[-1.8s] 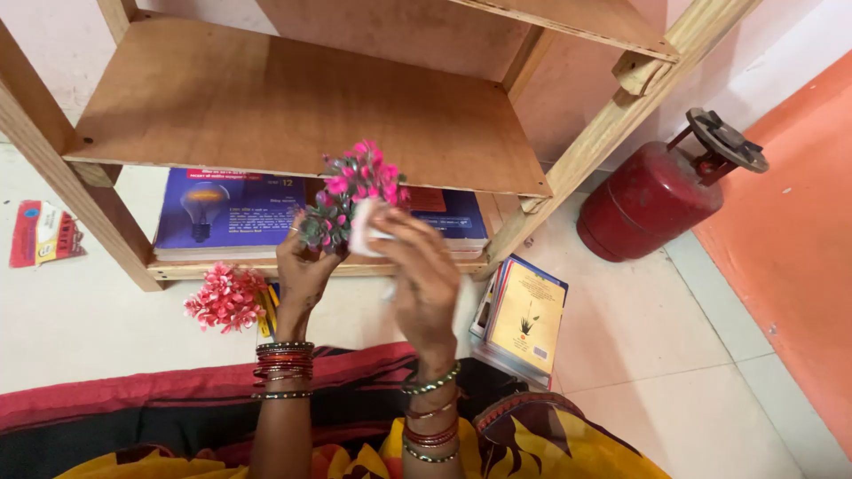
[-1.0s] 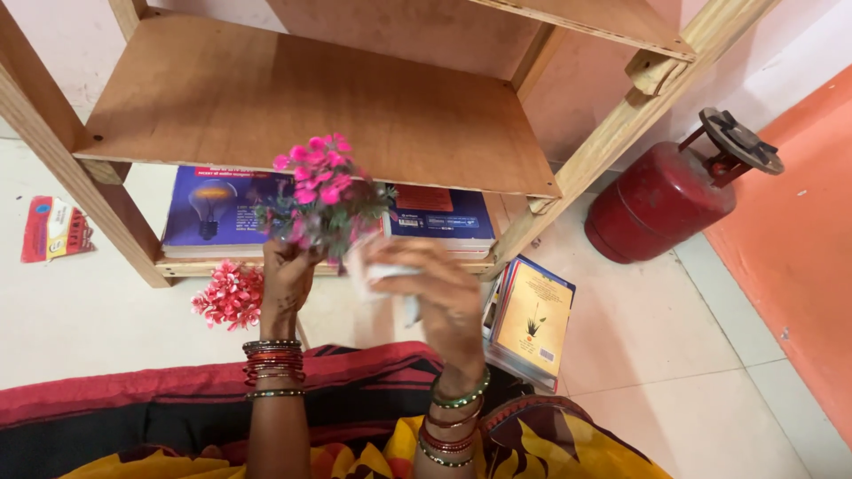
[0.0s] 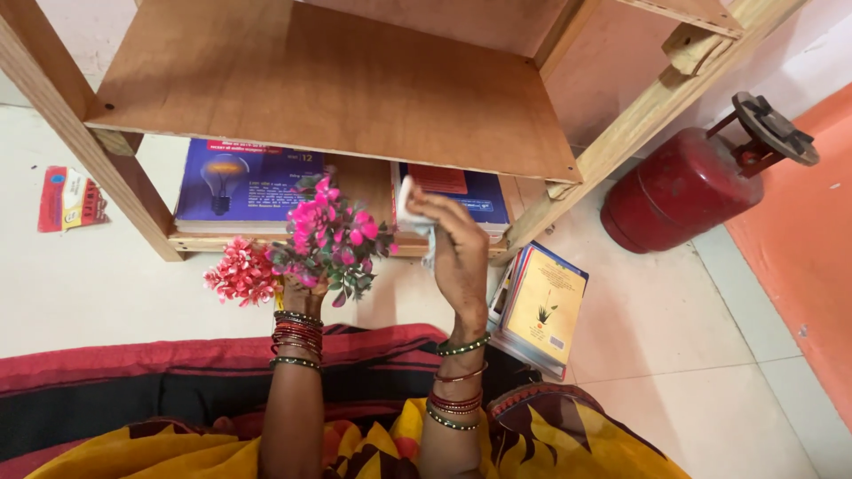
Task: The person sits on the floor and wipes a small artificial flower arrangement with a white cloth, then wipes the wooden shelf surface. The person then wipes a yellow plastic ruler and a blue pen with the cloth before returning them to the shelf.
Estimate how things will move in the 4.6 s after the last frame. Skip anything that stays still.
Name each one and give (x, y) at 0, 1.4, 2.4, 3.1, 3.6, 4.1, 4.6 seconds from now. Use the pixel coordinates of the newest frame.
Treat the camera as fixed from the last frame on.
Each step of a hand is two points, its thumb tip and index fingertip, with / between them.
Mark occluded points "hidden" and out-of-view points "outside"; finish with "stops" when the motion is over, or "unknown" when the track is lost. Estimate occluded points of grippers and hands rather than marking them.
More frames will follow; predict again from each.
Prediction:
magenta artificial flowers with green leaves in white pot: (330, 245) (341, 222) (371, 195) (401, 181) (381, 202) (380, 247) (388, 177)
white cloth: (414, 213) (417, 211) (417, 251) (378, 201) (449, 197) (425, 231) (464, 265)
left hand: (325, 253)/(323, 243) (313, 231)/(324, 214) (341, 216)/(329, 192) (363, 223)/(344, 195) (353, 222)/(338, 194) (355, 235)/(350, 208) (373, 216)/(346, 172)
right hand: (433, 219)/(411, 204) (440, 218)/(416, 207) (445, 241)/(417, 230) (407, 225)/(380, 207) (463, 222)/(442, 203) (460, 229)/(436, 216) (479, 236)/(461, 236)

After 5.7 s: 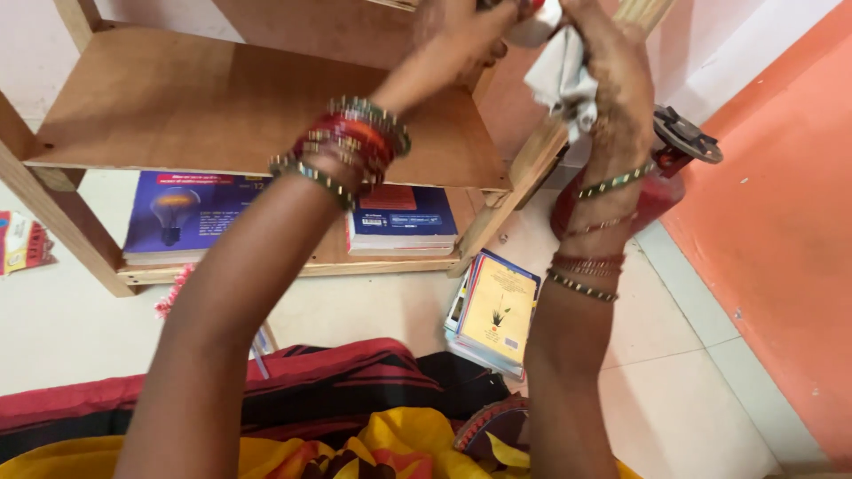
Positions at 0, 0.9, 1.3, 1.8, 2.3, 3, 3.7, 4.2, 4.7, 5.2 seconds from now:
magenta artificial flowers with green leaves in white pot: (535, 16) hidden hidden outside outside outside outside outside outside hidden
white cloth: (562, 77) (545, 13) (537, 19) (553, 55) (545, 81) (518, 94) (511, 91) (509, 90) (476, 151) (351, 250)
left hand: (520, 0)/(506, 20) outside outside/(494, 3) outside (489, 0)/(485, 3) (501, 0)/outside (498, 7)/outside outside (293, 163)/(287, 154) (97, 314)/(114, 313)
right hand: outside/(552, 27) outside outside/(544, 1) (574, 18)/(598, 5) (552, 37)/(545, 23) (529, 58)/outside (524, 53)/outside (528, 64)/(532, 21) (511, 111)/(525, 106) (371, 228)/(355, 228)

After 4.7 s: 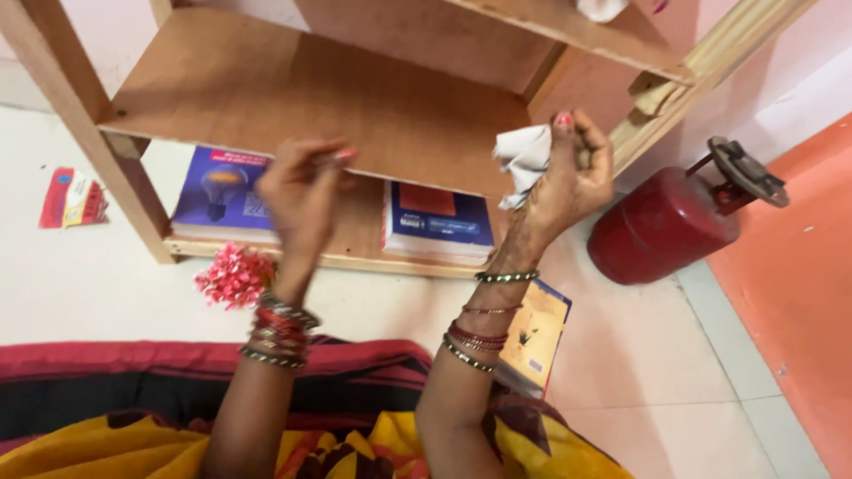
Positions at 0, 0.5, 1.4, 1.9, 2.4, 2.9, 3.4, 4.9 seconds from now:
coral-pink artificial flowers in white pot: (236, 277) (236, 277) (210, 267) (264, 215) (289, 207) (287, 221) (287, 239) (307, 244)
white cloth: (523, 158) (383, 246) (319, 252) (292, 215) (312, 218) (329, 231) (336, 238) (374, 237)
left hand: (344, 155)/(339, 145) (142, 282)/(156, 283) (239, 291)/(221, 267) (298, 254)/(269, 214) (320, 240)/(285, 215) (311, 245)/(276, 220) (312, 243)/(287, 235) (295, 266)/(308, 235)
right hand: (564, 120)/(578, 116) (406, 225)/(390, 224) (332, 252)/(331, 236) (307, 253)/(286, 229) (334, 248)/(320, 236) (348, 257)/(336, 233) (358, 251)/(351, 227) (393, 240)/(380, 225)

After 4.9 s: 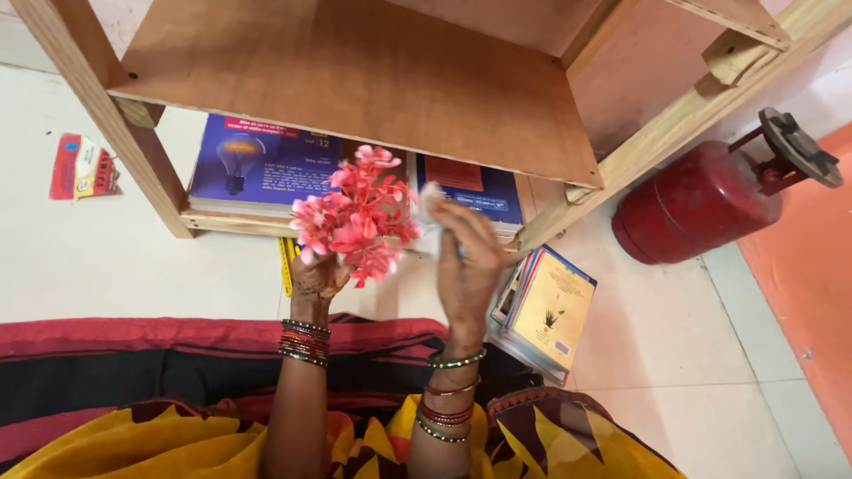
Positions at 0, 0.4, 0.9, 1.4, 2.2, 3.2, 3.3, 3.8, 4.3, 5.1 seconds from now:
coral-pink artificial flowers in white pot: (357, 217) (364, 194) (356, 203) (364, 203) (391, 199) (384, 183) (389, 183) (395, 187) (403, 218) (409, 227)
white cloth: (427, 213) (391, 247) (392, 199) (423, 201) (455, 216) (431, 230) (434, 225) (463, 264) (466, 283) (445, 282)
left hand: (331, 241)/(343, 209) (341, 239)/(339, 200) (351, 237)/(337, 185) (358, 223)/(340, 184) (376, 233)/(358, 190) (373, 217)/(340, 179) (374, 219)/(344, 179) (381, 226)/(353, 181) (358, 237)/(375, 208) (362, 247)/(387, 211)
right hand: (446, 217)/(436, 201) (409, 249)/(390, 246) (414, 231)/(400, 222) (442, 221)/(430, 209) (469, 216)/(477, 191) (452, 230)/(434, 213) (455, 225)/(438, 206) (489, 222)/(478, 215) (474, 227)/(474, 210) (424, 233)/(424, 218)

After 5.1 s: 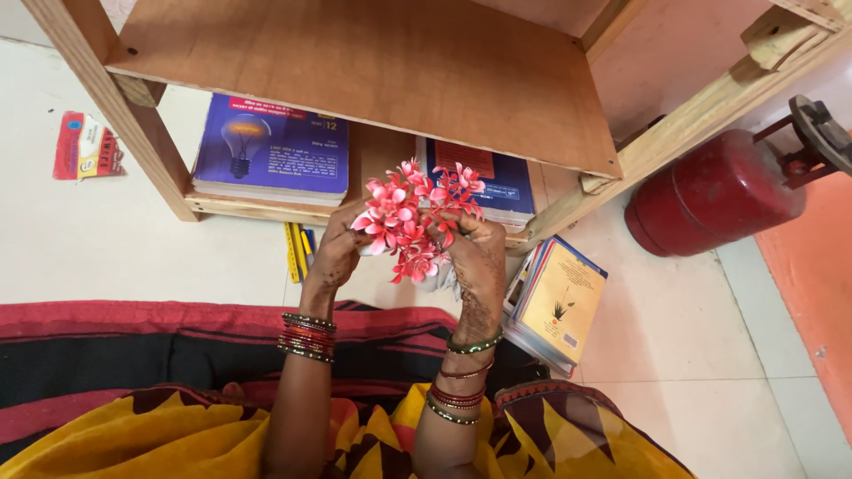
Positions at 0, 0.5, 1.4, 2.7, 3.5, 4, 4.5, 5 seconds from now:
coral-pink artificial flowers in white pot: (413, 220) (413, 211) (391, 198) (382, 186) (360, 247) (373, 300) (382, 294) (399, 258)
white cloth: (449, 277) (436, 274) (439, 238) (420, 216) (446, 236) (435, 244) (436, 231) (470, 213)
left hand: (364, 240)/(390, 203) (369, 224)/(390, 199) (355, 217)/(368, 196) (356, 223)/(358, 175) (334, 220)/(355, 204) (346, 248)/(371, 240) (363, 251)/(382, 241) (367, 230)/(386, 216)
right hand: (428, 226)/(428, 210) (425, 221)/(421, 208) (448, 245)/(430, 232) (432, 240)/(413, 221) (466, 232)/(442, 224) (455, 234)/(430, 236) (453, 228)/(428, 224) (488, 225)/(468, 213)

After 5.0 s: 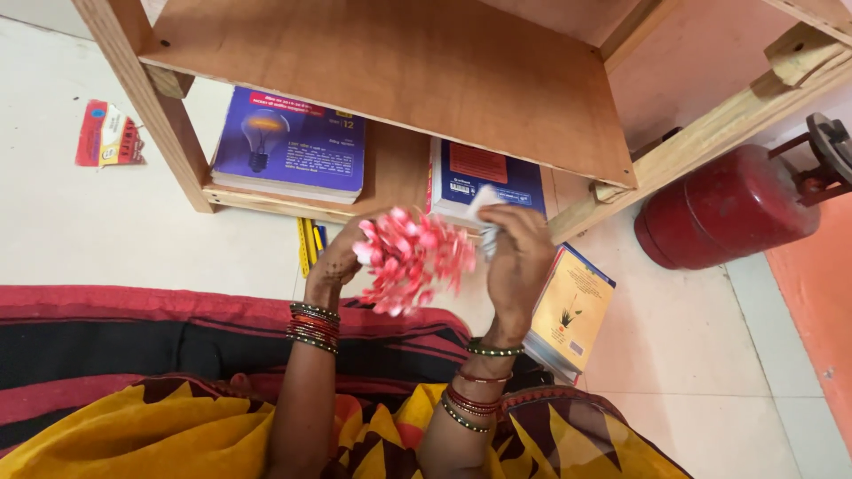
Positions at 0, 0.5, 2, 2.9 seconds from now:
coral-pink artificial flowers in white pot: (410, 258) (401, 177) (387, 179) (404, 136)
white cloth: (485, 216) (395, 234) (434, 223) (424, 261)
left hand: (380, 228)/(398, 216) (356, 191)/(370, 169) (353, 195)/(354, 159) (367, 191)/(354, 148)
right hand: (502, 227)/(483, 215) (411, 248)/(393, 247) (450, 240)/(430, 238) (415, 207)/(416, 175)

